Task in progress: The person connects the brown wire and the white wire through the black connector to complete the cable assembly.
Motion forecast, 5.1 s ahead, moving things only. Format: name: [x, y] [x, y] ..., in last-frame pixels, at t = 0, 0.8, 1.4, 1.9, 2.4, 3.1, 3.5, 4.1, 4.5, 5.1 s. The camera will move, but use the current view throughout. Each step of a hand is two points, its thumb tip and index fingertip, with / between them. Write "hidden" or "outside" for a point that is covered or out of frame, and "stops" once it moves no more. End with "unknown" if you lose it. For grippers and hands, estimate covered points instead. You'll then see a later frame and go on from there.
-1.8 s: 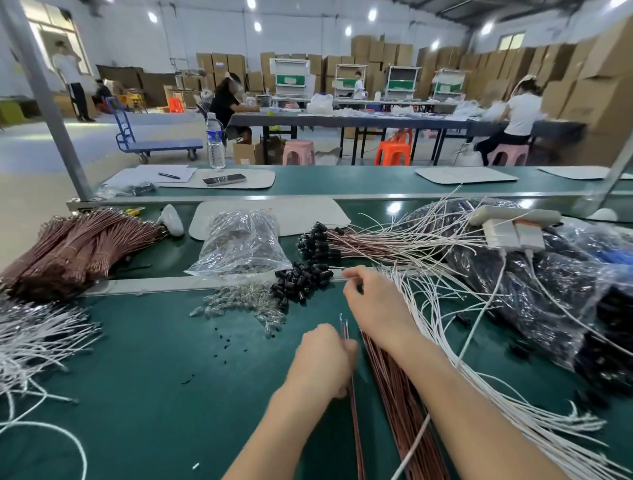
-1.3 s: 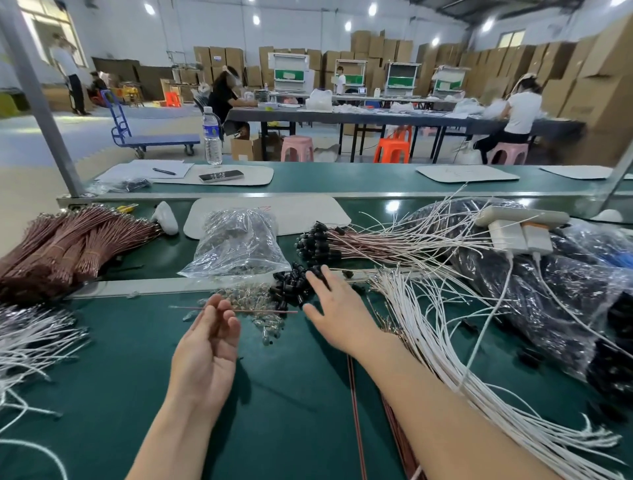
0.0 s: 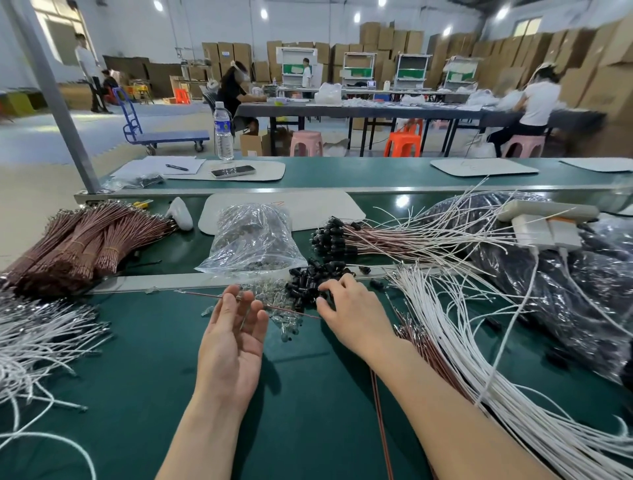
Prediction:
brown wire: [249, 302] [304, 295] [304, 301] [303, 304] [300, 305] [291, 311] [289, 314] [337, 321] [379, 317] [471, 308]
black connector: hidden [377, 301] [380, 302] [382, 303] [376, 307] [366, 313] [357, 320] [354, 322] [355, 321] [433, 300]
left hand: [234, 292]/[242, 287] [271, 297]/[280, 290] [278, 300]/[284, 297] [287, 301]/[294, 297] [285, 298]/[295, 302] [313, 313]/[315, 305] [321, 312]/[330, 321] [337, 317]/[341, 319] [338, 316]/[344, 322] [358, 340]/[362, 342]
right hand: [319, 293]/[321, 284] [375, 307]/[367, 293] [380, 309]/[375, 293] [381, 309]/[375, 295] [374, 311]/[368, 298] [364, 319]/[357, 305] [349, 323]/[347, 310] [348, 328]/[345, 312] [348, 328]/[346, 311] [421, 305]/[434, 293]

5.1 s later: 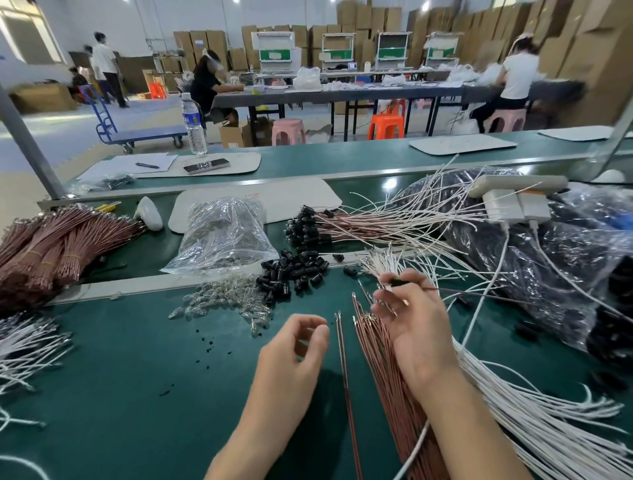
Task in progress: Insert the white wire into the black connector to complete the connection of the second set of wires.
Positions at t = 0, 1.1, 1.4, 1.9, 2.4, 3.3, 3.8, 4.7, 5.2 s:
brown wire: [435, 289] [541, 328] [484, 318] [390, 300] [404, 304] [396, 286] [386, 285] [395, 287] [393, 291]
black connector: [399, 283] [452, 285] [381, 298] [337, 325] [350, 309] [355, 293] [347, 297] [354, 292] [350, 293]
white wire: hidden hidden [317, 243] [255, 321] [245, 314] [218, 314] [217, 316] [233, 312] [213, 321]
left hand: [324, 330]/[329, 332] [393, 271]/[394, 287] [246, 227]/[263, 228] [200, 300]/[212, 301] [255, 309]/[265, 309] [231, 309]/[243, 311] [231, 310]/[241, 309] [251, 309]/[258, 305] [259, 310]/[265, 306]
right hand: [388, 290]/[398, 277] [457, 283]/[459, 277] [404, 262]/[385, 296] [334, 300]/[313, 306] [350, 291]/[340, 290] [356, 296]/[351, 271] [349, 302]/[343, 269] [356, 295]/[347, 268] [354, 296]/[343, 273]

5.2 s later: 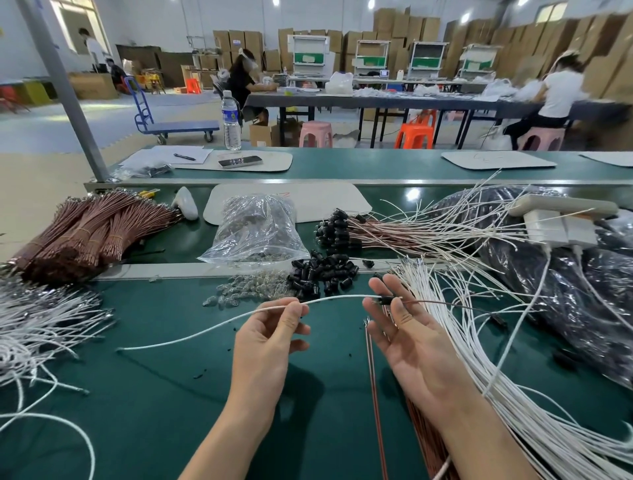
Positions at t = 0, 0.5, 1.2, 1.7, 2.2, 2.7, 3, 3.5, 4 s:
brown wire: [431, 303] [396, 308] [390, 315] [393, 314] [380, 309] [353, 284] [344, 277] [409, 311] [407, 311]
black connector: [387, 300] [357, 317] [337, 318] [338, 320] [321, 312] [275, 294] [275, 298] [356, 324] [360, 321]
white wire: [251, 313] [288, 322] [287, 317] [288, 319] [286, 312] [378, 284] [374, 273] [434, 295] [435, 303]
left hand: [296, 306]/[300, 304] [335, 323]/[340, 320] [323, 317]/[328, 315] [328, 317]/[335, 311] [309, 307]/[317, 299] [264, 292]/[280, 293] [265, 298]/[279, 295] [337, 330]/[343, 325] [334, 329]/[344, 339]
right hand: [391, 304]/[380, 280] [360, 316]/[341, 298] [365, 309]/[346, 309] [363, 307]/[347, 307] [390, 296]/[374, 295] [502, 278]/[486, 280] [407, 300]/[392, 286] [367, 309]/[358, 302] [351, 320]/[348, 307]

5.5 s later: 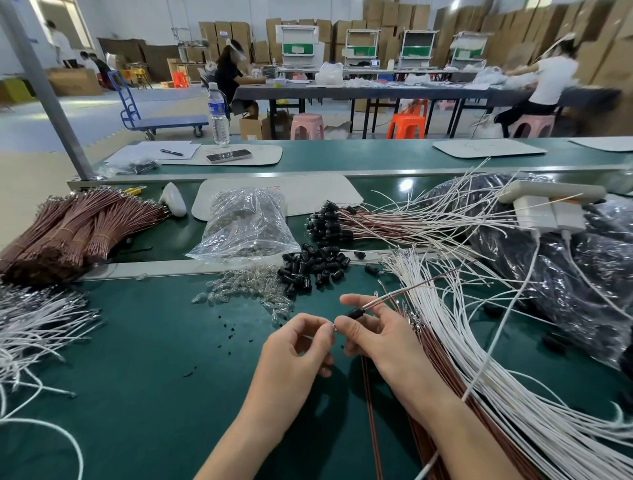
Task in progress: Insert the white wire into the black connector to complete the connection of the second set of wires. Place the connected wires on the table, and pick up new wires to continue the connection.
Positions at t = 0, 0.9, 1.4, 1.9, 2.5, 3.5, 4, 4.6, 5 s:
left hand: [329, 327]/[336, 337] [323, 324]/[331, 333] [324, 325]/[331, 333] [319, 322]/[335, 331] [326, 324]/[333, 334] [299, 313]/[302, 323] [277, 315]/[279, 313] [327, 325]/[333, 326] [329, 325]/[335, 330]
right hand: [334, 322]/[338, 299] [348, 314]/[338, 296] [334, 323]/[333, 305] [339, 319]/[339, 301] [336, 325]/[334, 304] [338, 321]/[342, 297] [351, 318]/[347, 296] stops

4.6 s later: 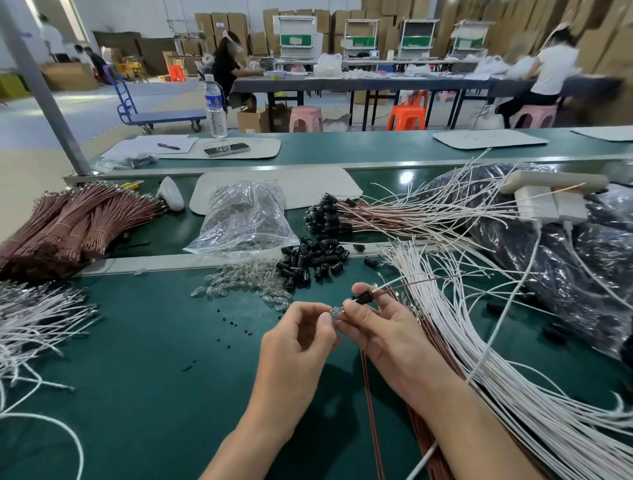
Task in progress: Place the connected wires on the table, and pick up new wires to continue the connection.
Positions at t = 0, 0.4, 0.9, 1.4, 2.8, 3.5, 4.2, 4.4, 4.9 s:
brown wire: [402, 285] [400, 284] [399, 283] [401, 287] [399, 287] [396, 292] [399, 293] [399, 298] [385, 288]
black connector: [363, 298] [363, 298] [362, 297] [363, 298] [364, 297] [361, 299] [361, 303] [359, 305] [344, 295]
white wire: [420, 274] [419, 273] [417, 274] [420, 275] [418, 279] [415, 282] [418, 284] [418, 285] [407, 279]
small clear plastic insert: [335, 313] [335, 313] [334, 311] [335, 309] [335, 309] [334, 310] [334, 312] [332, 313] [323, 301]
left hand: [326, 316]/[332, 318] [328, 316]/[334, 321] [327, 317]/[334, 318] [327, 314]/[335, 306] [326, 314]/[334, 307] [337, 321]/[339, 301] [332, 321]/[335, 310] [330, 323]/[333, 308] [322, 312]/[324, 300]
right hand: [347, 307]/[347, 288] [346, 308]/[346, 289] [344, 307]/[348, 291] [347, 308]/[348, 289] [346, 306]/[349, 290] [345, 309]/[346, 293] [343, 308]/[344, 295] [341, 313]/[341, 300] [361, 283]/[338, 287]

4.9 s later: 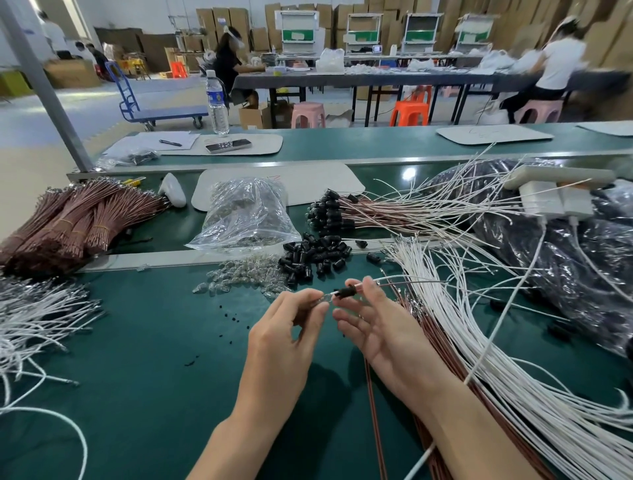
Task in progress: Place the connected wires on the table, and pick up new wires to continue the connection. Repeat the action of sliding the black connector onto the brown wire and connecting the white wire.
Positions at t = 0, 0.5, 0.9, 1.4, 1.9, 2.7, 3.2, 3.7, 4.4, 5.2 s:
brown wire: [388, 284] [393, 282] [393, 290] [396, 292] [394, 295] [392, 291] [391, 294] [360, 302] [363, 304] [362, 308]
black connector: [346, 292] [343, 296] [337, 299] [344, 302] [343, 300] [343, 300] [337, 299] [307, 308] [302, 312] [300, 311]
white wire: [410, 275] [413, 274] [413, 277] [416, 278] [415, 282] [413, 281] [414, 283] [394, 296] stops
left hand: [324, 308]/[327, 297] [327, 310]/[328, 300] [324, 311]/[323, 299] [331, 313]/[335, 300] [330, 311]/[331, 300] [330, 314]/[332, 298] [322, 309]/[327, 291] [326, 303]/[307, 307] [314, 308]/[307, 325] [314, 305]/[307, 328]
right hand: [364, 279]/[341, 283] [351, 290]/[334, 290] [346, 292]/[326, 293] [354, 288]/[334, 298] [338, 309]/[333, 290] [339, 307]/[330, 293] [354, 291]/[338, 288] [337, 301]/[328, 301] [345, 299]/[334, 308] [344, 300]/[333, 310]

